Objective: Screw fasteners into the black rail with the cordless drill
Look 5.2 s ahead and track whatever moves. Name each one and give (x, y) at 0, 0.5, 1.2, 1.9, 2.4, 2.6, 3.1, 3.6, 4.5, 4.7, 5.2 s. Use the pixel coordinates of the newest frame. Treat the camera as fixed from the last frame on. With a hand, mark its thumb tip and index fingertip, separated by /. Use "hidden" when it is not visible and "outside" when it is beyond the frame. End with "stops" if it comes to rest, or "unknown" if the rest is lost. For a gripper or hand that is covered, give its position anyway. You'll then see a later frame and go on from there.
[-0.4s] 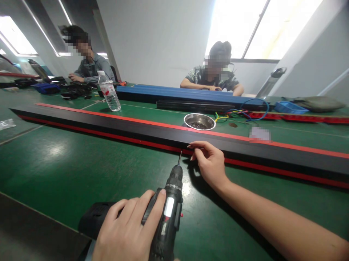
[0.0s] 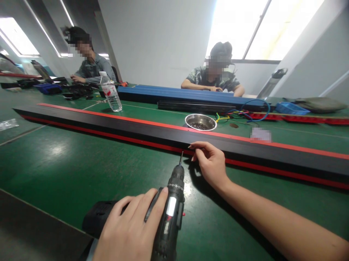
small metal screw: hidden hidden hidden hidden hidden hidden (191, 133) (182, 153) stops
left hand: (174, 239)/(167, 194) (179, 240)/(169, 190) (172, 236)/(169, 190) (175, 244)/(165, 197) (146, 223)/(164, 196) (153, 226)/(165, 196) (177, 246)/(163, 197) (175, 246)/(162, 197) (175, 247)/(164, 198) (180, 252)/(164, 198) (148, 228)/(164, 198)
right hand: (196, 149)/(191, 147) (196, 149)/(191, 147) (196, 149)/(190, 147) (201, 120)/(200, 121) (196, 125)/(196, 125) (199, 123)/(199, 123) (191, 135)/(191, 137) (184, 152)/(182, 155) (184, 153)/(180, 154) (189, 155)/(184, 155) (183, 149)/(182, 159)

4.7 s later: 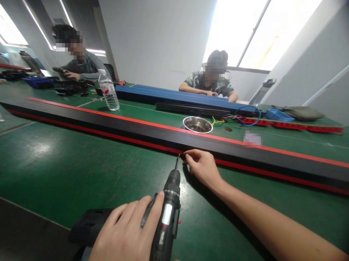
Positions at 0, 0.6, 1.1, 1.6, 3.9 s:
left hand: (177, 250)/(163, 198) (146, 228)/(162, 198) (156, 236)/(165, 196) (159, 234)/(167, 190) unknown
right hand: (186, 156)/(182, 156) (181, 150)/(179, 160) (189, 148)/(187, 154) (188, 149)/(186, 154) (195, 125)/(194, 127)

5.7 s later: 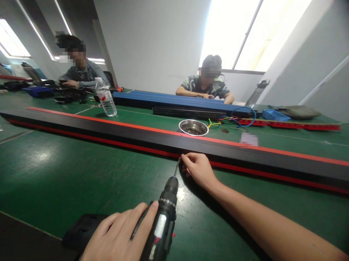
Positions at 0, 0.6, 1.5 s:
right hand: (181, 155)/(180, 165) (186, 150)/(180, 157) (184, 151)/(179, 159)

